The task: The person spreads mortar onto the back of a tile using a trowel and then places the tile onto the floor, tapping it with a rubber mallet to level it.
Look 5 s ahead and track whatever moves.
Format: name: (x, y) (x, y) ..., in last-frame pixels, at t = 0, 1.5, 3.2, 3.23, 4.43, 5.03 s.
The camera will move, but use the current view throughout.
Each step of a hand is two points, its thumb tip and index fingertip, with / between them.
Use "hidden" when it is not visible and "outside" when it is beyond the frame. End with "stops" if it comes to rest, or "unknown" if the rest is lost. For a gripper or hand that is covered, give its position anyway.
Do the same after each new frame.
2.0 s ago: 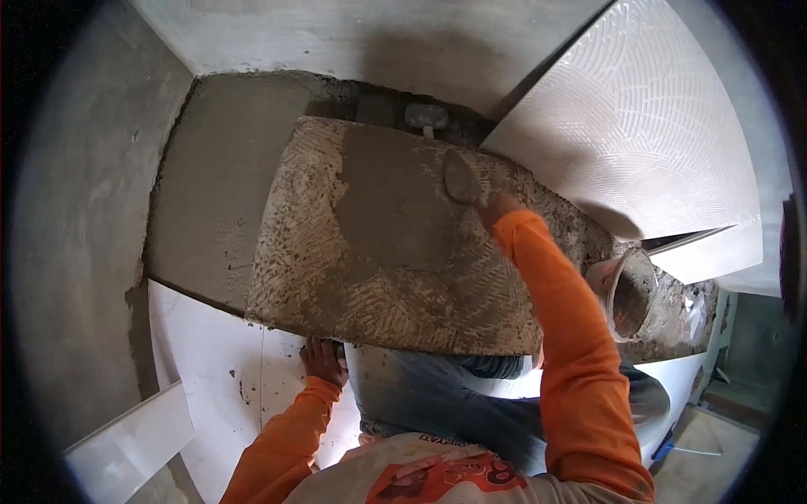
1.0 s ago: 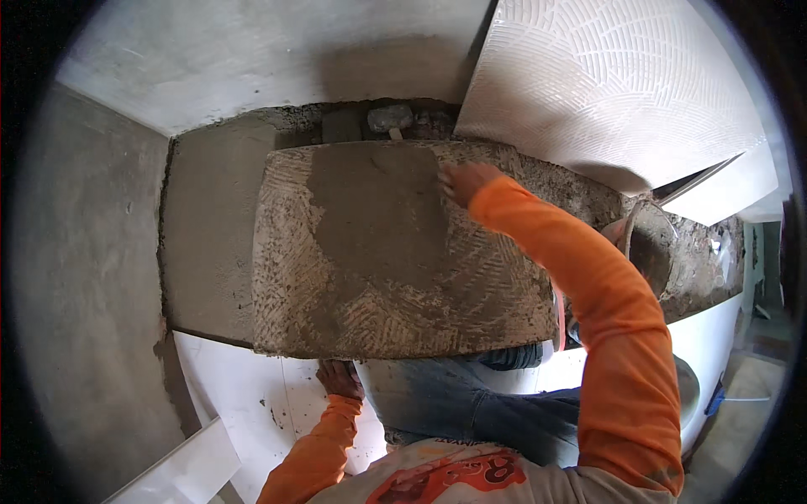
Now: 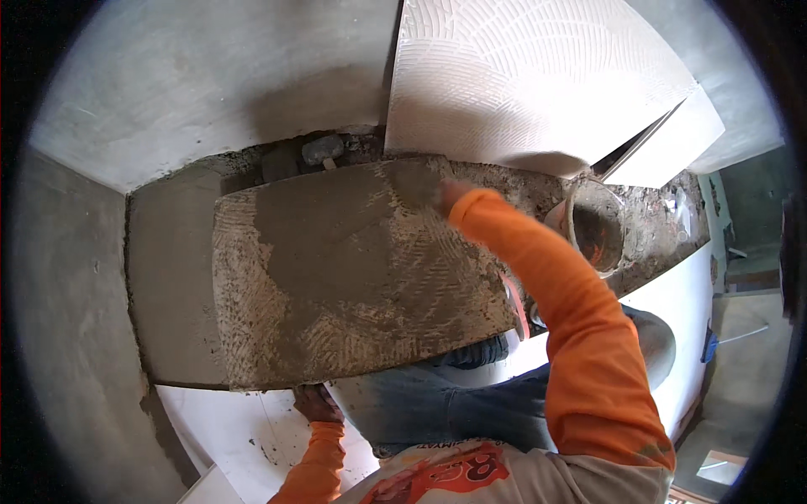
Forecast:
metal trowel with wooden handle: (419, 189) (295, 206) (281, 285) (296, 292) (603, 215) (605, 238)
mortar bucket with wire handle: (590, 228) (590, 228) (590, 228) (590, 228) (590, 228) (609, 241)
left hand: (327, 386)/(313, 375) (336, 386)/(322, 378) (336, 388)/(319, 377) (336, 387)/(319, 376) (443, 344)/(453, 329) (579, 249)/(572, 237)
right hand: (440, 210)/(435, 205) (306, 210)/(328, 213) (311, 281)/(316, 257) (323, 294)/(334, 268) (617, 237)/(615, 237) (613, 263)/(613, 261)

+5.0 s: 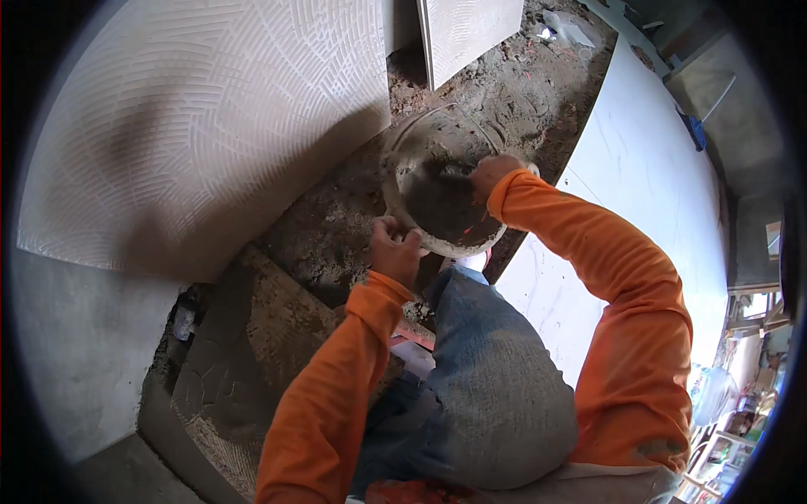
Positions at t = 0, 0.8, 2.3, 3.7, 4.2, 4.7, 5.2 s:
metal trowel with wooden handle: (454, 174) (421, 192) (240, 394) (235, 349) (290, 442) (247, 470) (262, 495)
mortar bucket with wire handle: (445, 186) (378, 183) stops
left hand: (415, 231)/(402, 221) (366, 318)/(354, 296) outside (361, 442)/(348, 432) (318, 488)/(313, 476) (324, 482)/(309, 472) (314, 486)/(306, 474)
right hand: (485, 192)/(486, 187) (471, 209)/(474, 206) (267, 389)/(247, 377) (260, 338)/(241, 315) (301, 426)/(283, 415) (260, 461)/(246, 446) (269, 487)/(256, 471)

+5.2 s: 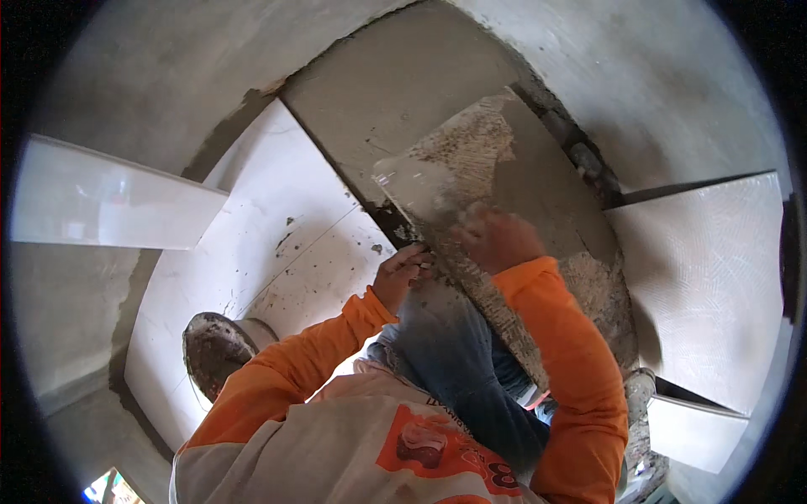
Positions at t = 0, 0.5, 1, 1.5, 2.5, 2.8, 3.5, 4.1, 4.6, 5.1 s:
metal trowel with wooden handle: (429, 195) (556, 257) (493, 152) (487, 149) (500, 130) (511, 120) (527, 126) (510, 155) (426, 190) (453, 164)
left hand: (419, 263)/(424, 247) (422, 257)/(412, 225) (362, 250)/(354, 233) (373, 266)/(358, 238) stops
right hand: (462, 231)/(474, 210) (579, 287)/(587, 276) (517, 176)/(533, 168) (499, 169)/(520, 167) (513, 138)/(534, 162) (517, 121)/(527, 153) (534, 129)/(544, 157) (513, 164)/(522, 184) (454, 188)/(477, 202) (479, 168)/(496, 205)

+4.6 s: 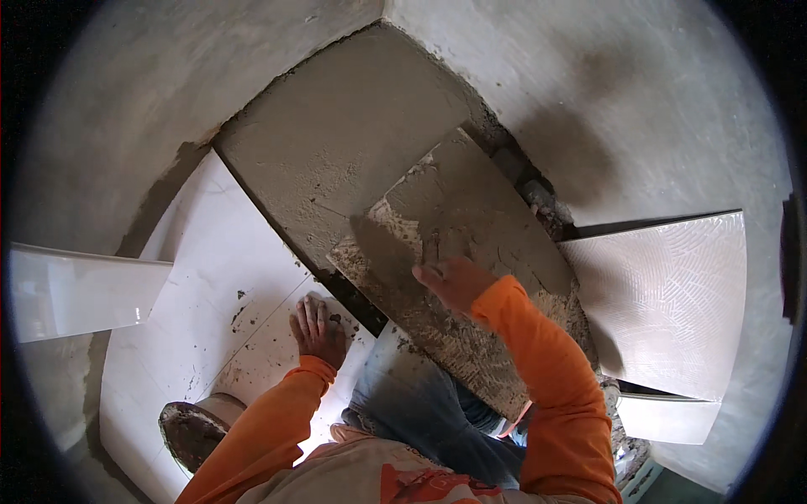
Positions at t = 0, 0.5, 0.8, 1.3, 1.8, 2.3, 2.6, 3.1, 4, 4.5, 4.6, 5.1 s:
metal trowel with wooden handle: (393, 256) (422, 226) (459, 220) (429, 230) (487, 205) (392, 284) (411, 269) (534, 270) (436, 310) (450, 317) (460, 338) (445, 312)
left hand: (339, 330)/(321, 304) (342, 327)/(325, 302) (347, 329)/(329, 302) (348, 325)/(332, 298) (353, 322)/(334, 294) (350, 326)/(332, 300) (352, 323)/(334, 297) (346, 326)/(329, 300) stops
right hand: (425, 257)/(445, 262) (451, 233)/(467, 266) (476, 240)/(485, 273) (449, 248)/(470, 261) (502, 219)/(512, 234) (420, 307)/(445, 296) (444, 283)/(459, 278) (536, 293)/(534, 301) (459, 330)/(473, 326) (482, 329)/(494, 327) (490, 353)/(501, 343) (482, 313)/(497, 299)

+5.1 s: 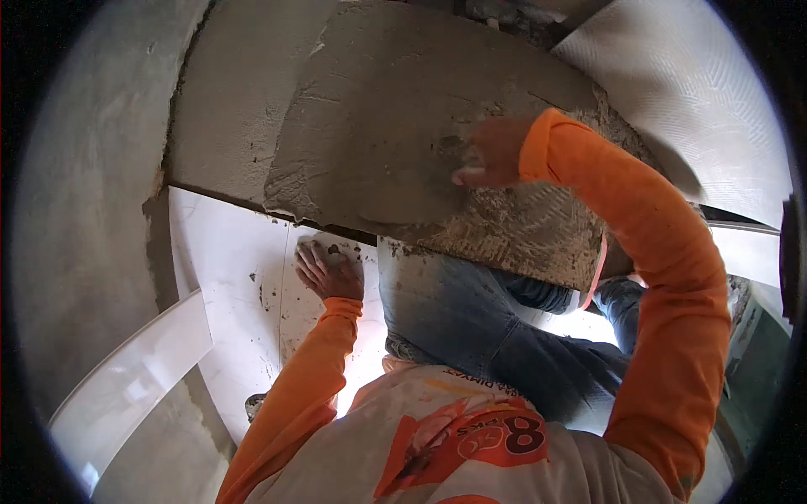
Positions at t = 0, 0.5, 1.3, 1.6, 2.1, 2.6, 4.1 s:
metal trowel with wooden handle: (419, 195) (504, 204) (517, 240) (461, 228) (467, 176) (589, 162) (597, 122)
right hand: (457, 176)/(483, 149) (551, 206)/(564, 195) (554, 247)/(567, 238) (512, 275)/(521, 254) (500, 224)/(513, 217) (584, 181)/(592, 197) (604, 159)/(604, 153)

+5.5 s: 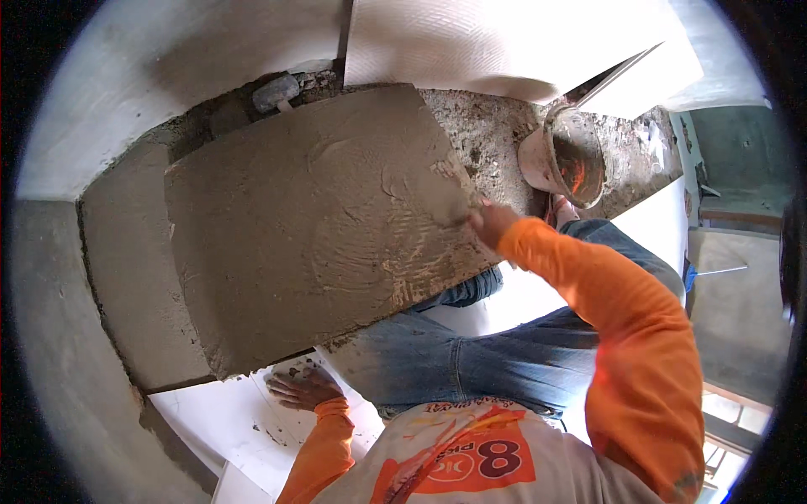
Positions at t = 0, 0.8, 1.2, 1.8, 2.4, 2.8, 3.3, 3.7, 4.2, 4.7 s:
metal trowel with wooden handle: (450, 203) (437, 134) (561, 132) (554, 165) (567, 162) (568, 156) (559, 173) (567, 146) (563, 163) (488, 233)
mortar bucket with wire handle: (565, 159) (565, 159) (565, 159) (565, 159) (565, 159) (580, 166) (578, 165) (564, 146) stops
left hand: (305, 368)/(273, 374) (300, 373)/(270, 378) (295, 374)/(268, 379) (330, 332)/(299, 324) (535, 143)/(518, 143) (561, 168)/(555, 161) (560, 172)/(552, 162) (541, 167)/(525, 163) (420, 319)/(410, 304) (430, 334)/(415, 304)
right hand: (462, 206)/(475, 206) (463, 134)/(487, 134) (598, 162)/(591, 153) (577, 179)/(575, 176) (591, 186)/(586, 182) (576, 187)/(578, 184) (565, 200)/(564, 199) (587, 178)/(580, 186) (600, 184)/(598, 198) (563, 240)/(552, 213)

